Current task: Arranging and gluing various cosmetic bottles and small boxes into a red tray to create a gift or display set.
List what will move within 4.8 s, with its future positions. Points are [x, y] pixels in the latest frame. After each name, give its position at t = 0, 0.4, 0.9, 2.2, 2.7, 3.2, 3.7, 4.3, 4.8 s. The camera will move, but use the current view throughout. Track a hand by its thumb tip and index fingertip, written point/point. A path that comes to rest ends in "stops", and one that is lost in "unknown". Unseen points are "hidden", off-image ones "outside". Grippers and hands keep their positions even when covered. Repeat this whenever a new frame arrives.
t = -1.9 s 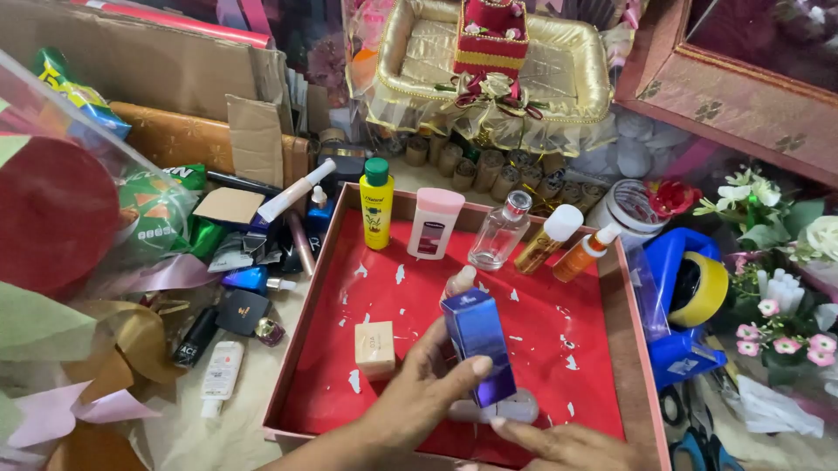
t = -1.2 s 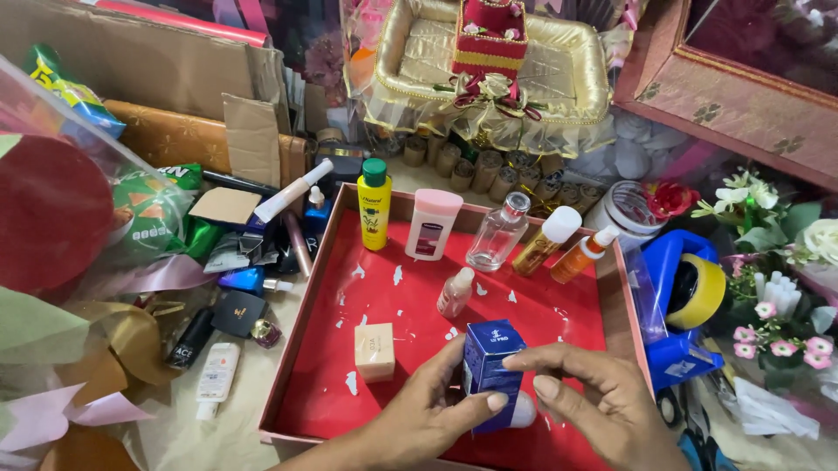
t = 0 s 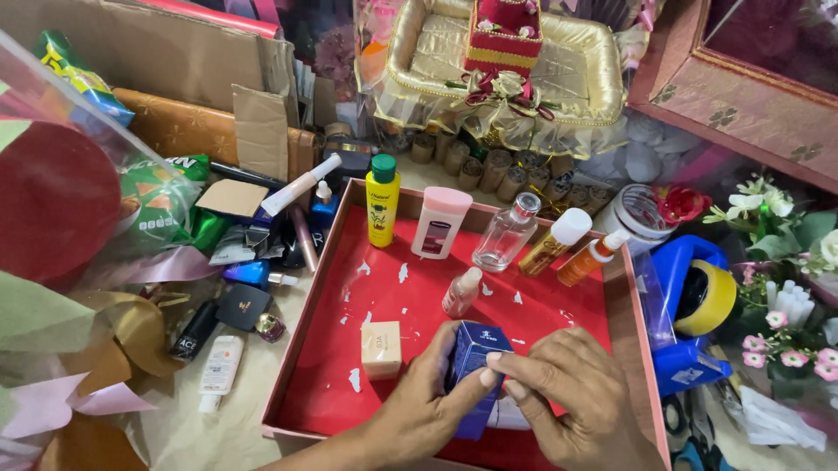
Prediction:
blue Aquaboost carton: [477, 374] [474, 372] [483, 365] [594, 324] [597, 316] [586, 338] stops
left hand: [494, 369]/[491, 349] [491, 373]/[484, 350] [497, 387]/[489, 339] [586, 356]/[587, 340] [576, 351]/[558, 321] [532, 365]/[544, 352] [545, 384]/[567, 358] [548, 378]/[552, 383] [563, 379]/[565, 359]
right hand: [511, 377]/[494, 355] [508, 375]/[501, 340] [507, 367]/[509, 333] [627, 288]/[587, 266] [642, 293]/[611, 264] [635, 303]/[596, 282] [614, 295]/[575, 284] stops

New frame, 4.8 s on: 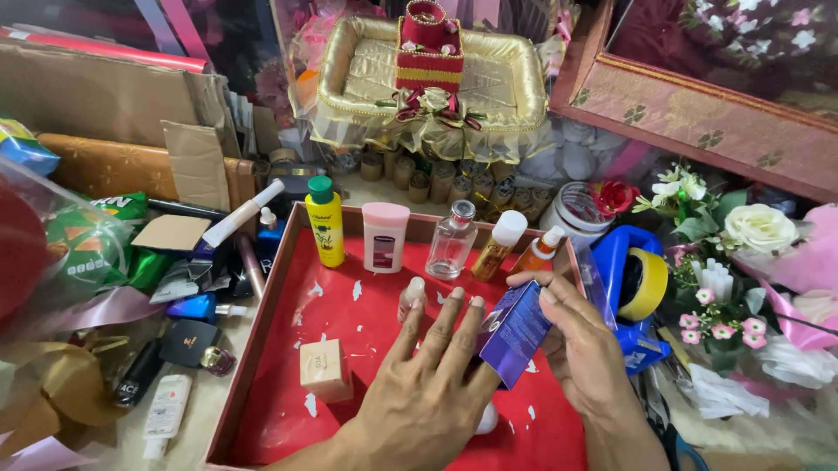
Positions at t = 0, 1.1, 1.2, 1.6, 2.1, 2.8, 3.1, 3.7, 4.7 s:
blue Aquaboost carton: [516, 334] [530, 333] [530, 332] [526, 336] [523, 343] [523, 352] [528, 347] [524, 351] [528, 353]
left hand: [489, 373]/[494, 353] [498, 394]/[515, 388] [502, 391]/[513, 385] [497, 390]/[507, 383] [495, 389]/[492, 403] [511, 418]/[507, 398] [515, 404]/[518, 394] [513, 403]/[515, 334] [515, 373]/[497, 310]
right hand: [540, 291]/[509, 282] [556, 289]/[523, 281] [554, 287]/[522, 282] [549, 287]/[514, 287] [540, 291]/[509, 292] [532, 303]/[500, 305] [538, 295]/[506, 298] [534, 297]/[503, 299] [540, 301]/[514, 294]

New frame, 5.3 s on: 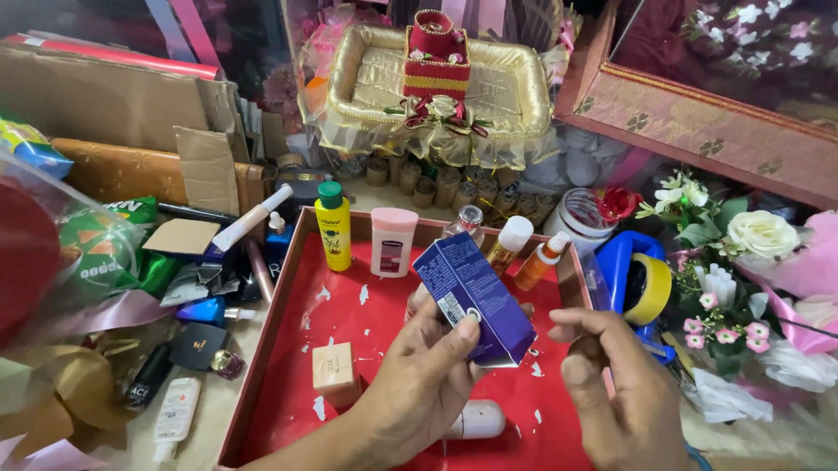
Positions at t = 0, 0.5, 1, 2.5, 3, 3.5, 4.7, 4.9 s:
blue Aquaboost carton: [474, 298] [470, 299] [465, 295] [480, 306] [476, 305] [480, 313] stops
left hand: [474, 320]/[488, 290] [476, 331]/[474, 288] [467, 326]/[471, 284] [480, 331]/[489, 299] [484, 335]/[480, 297] [489, 348]/[491, 301] [491, 337]/[480, 273] [489, 337]/[475, 279]
right hand: [574, 358]/[556, 318] [525, 364]/[530, 329] [527, 357]/[528, 327] [537, 370]/[532, 324] [520, 362]/[527, 318] [528, 368]/[519, 333] [539, 374]/[505, 313] [534, 368]/[503, 312]

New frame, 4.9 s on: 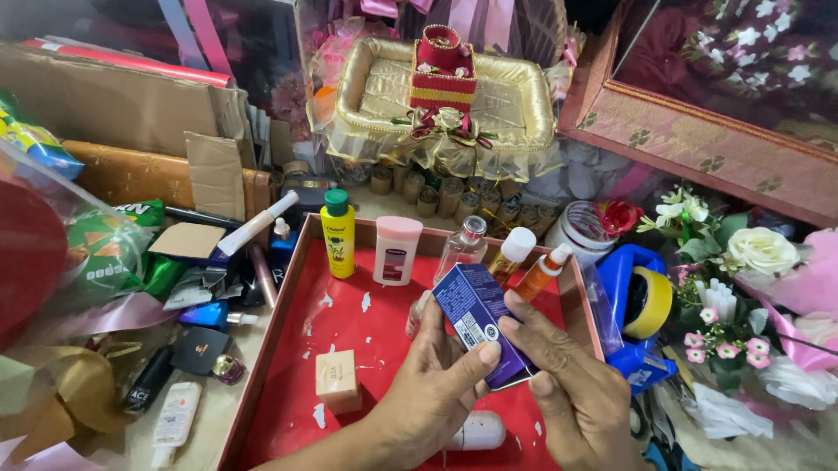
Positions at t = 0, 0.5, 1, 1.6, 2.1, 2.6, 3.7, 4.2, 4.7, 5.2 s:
blue Aquaboost carton: [484, 324] [489, 327] [484, 327] [494, 333] [494, 331] [494, 341] [499, 346] stops
left hand: [493, 346]/[480, 288] [497, 349]/[486, 283] [497, 351]/[481, 286] [496, 349]/[493, 299] [482, 333]/[495, 298] [483, 332]/[497, 310] [492, 338]/[503, 311] stops
right hand: [538, 377]/[507, 321] [545, 382]/[509, 319] [533, 371]/[503, 324] [541, 372]/[499, 318] [668, 320]/[651, 283] [652, 339]/[650, 354] [653, 371]/[649, 376] [643, 371]/[645, 385] [646, 372]/[650, 392] [653, 386]/[660, 408]

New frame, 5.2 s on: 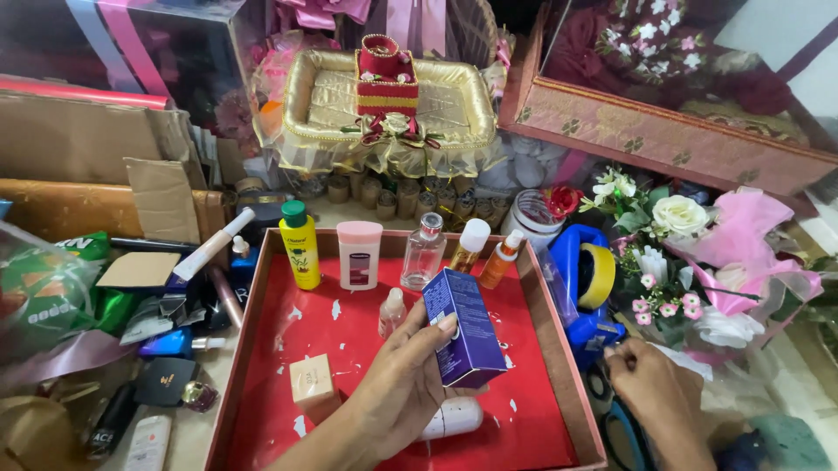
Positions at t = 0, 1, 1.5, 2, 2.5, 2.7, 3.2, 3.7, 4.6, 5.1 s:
blue Aquaboost carton: [465, 327] [454, 321] [459, 327] [468, 336] [471, 335] [481, 336] [494, 343] [486, 330] [472, 327] [471, 330]
small beige carton: [314, 386] [314, 386] [314, 386] [314, 386] [314, 386] [314, 386] [314, 386] [314, 386] [321, 385] [303, 310]
left hand: [453, 321]/[467, 296] [443, 310]/[458, 313] [448, 314]/[468, 319] [471, 341]/[459, 288] [486, 356]/[449, 272] [491, 367]/[460, 277] [468, 359]/[479, 306] [465, 335]/[432, 268] [308, 371]/[325, 335] [275, 317]/[305, 304]
right hand: [609, 351]/[618, 369] [507, 369]/[485, 349] [507, 366]/[499, 338] [519, 365]/[506, 361] [506, 363]/[493, 333] [507, 336]/[487, 334] [531, 338]/[500, 298] [517, 347]/[504, 308] [487, 360]/[479, 325] [489, 363]/[481, 324]

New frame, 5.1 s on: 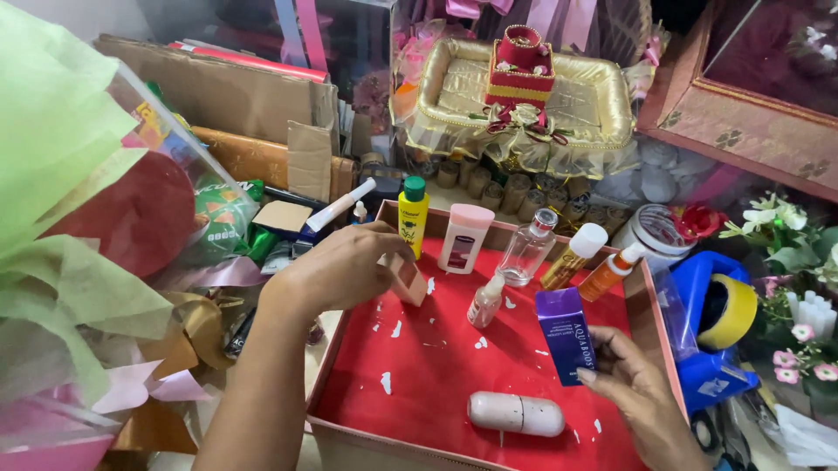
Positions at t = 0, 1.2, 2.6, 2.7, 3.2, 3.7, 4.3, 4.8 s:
blue Aquaboost carton: [566, 336] [563, 336] [587, 339] [574, 344] [556, 353] hidden hidden [600, 404]
white capsule-shaped bottle: [516, 415] [516, 415] [542, 418] [542, 415] [538, 424] [591, 377] [582, 375] [580, 378]
left hand: [384, 279]/[411, 273] [397, 271]/[434, 219] [518, 440]/[524, 416] [525, 436]/[525, 430] [508, 420]/[512, 402] [577, 404]/[581, 355] [584, 365]/[604, 375] [583, 338]/[601, 406]
right hand: [581, 375]/[577, 333] [579, 369]/[579, 329] [606, 370]/[604, 333] [591, 371]/[589, 338] [569, 373]/[576, 336] [577, 395]/[581, 397] [640, 350]/[613, 293] [621, 375]/[609, 304]

